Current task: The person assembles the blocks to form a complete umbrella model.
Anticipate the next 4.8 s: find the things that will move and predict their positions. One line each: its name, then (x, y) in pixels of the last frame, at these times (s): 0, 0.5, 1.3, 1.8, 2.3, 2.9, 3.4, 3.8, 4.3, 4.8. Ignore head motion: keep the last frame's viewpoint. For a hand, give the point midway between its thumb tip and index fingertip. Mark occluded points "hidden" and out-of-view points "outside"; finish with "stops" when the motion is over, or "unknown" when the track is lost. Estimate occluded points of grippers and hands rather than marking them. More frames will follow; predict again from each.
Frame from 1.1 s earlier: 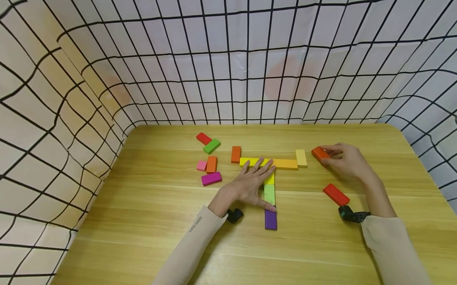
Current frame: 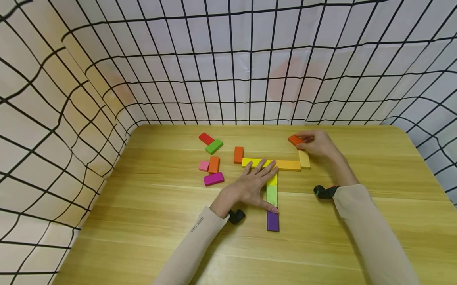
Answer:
right hand: (299, 140) (296, 140) (298, 140) (298, 140) (299, 141) (299, 141) (299, 140) (321, 148) (341, 185) (338, 191)

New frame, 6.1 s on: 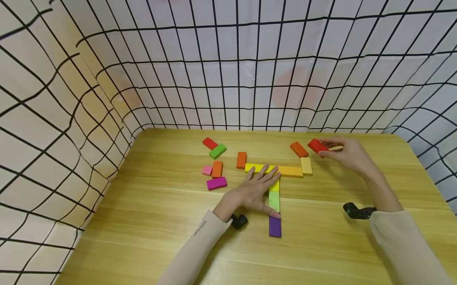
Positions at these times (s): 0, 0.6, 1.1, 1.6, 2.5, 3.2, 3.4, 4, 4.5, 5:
red block: (318, 147) (292, 133) (285, 134) (286, 138) stops
right hand: (321, 147) (295, 134) (288, 134) (289, 137) (288, 137) (288, 137) (288, 137) (299, 141) (307, 157) unknown

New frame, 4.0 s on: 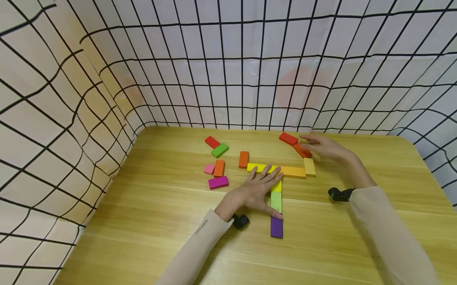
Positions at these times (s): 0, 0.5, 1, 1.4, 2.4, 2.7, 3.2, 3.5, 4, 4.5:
green block: (220, 150) (220, 150) (220, 150) (220, 150) (223, 148) (238, 142) (256, 138) (263, 138) (268, 137) (271, 136)
right hand: (302, 141) (310, 157) unknown

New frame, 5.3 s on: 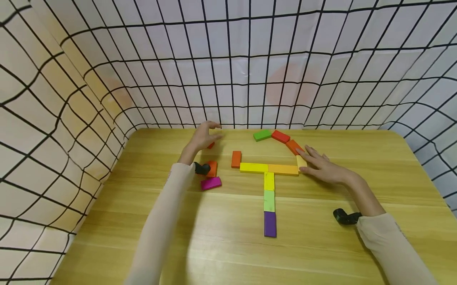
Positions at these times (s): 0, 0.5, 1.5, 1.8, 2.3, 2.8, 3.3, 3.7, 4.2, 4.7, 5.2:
red block: (211, 146) (205, 143) (237, 139) (244, 143) stops
left hand: (226, 132) (210, 143) (240, 141) (247, 143) (247, 143) (250, 142) (252, 141) (258, 136) stops

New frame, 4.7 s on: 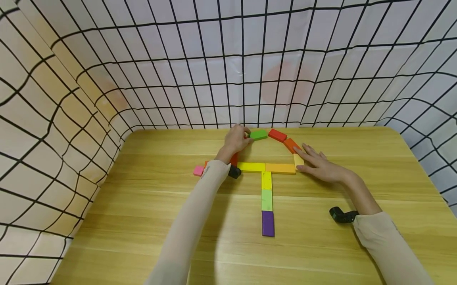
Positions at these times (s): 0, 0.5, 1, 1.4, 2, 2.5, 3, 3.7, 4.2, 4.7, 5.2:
left hand: (255, 136) (254, 137) (252, 135) (253, 138) (253, 137) (247, 141) stops

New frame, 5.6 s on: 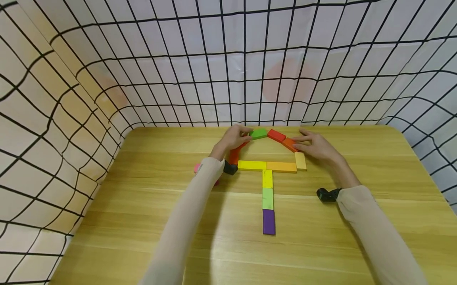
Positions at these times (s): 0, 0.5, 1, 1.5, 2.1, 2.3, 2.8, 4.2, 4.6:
magenta block: (212, 183) (212, 183) (212, 183) (212, 183) (212, 183) (212, 183) (212, 183) (212, 185) (237, 213)
left hand: (255, 134) (257, 134) (256, 134) (256, 134) (246, 138) (243, 141) (244, 141) (213, 187) (236, 213)
right hand: (295, 143) (294, 143) (285, 136) (285, 137) (288, 137) (288, 139) (292, 137) (300, 154) (301, 155)

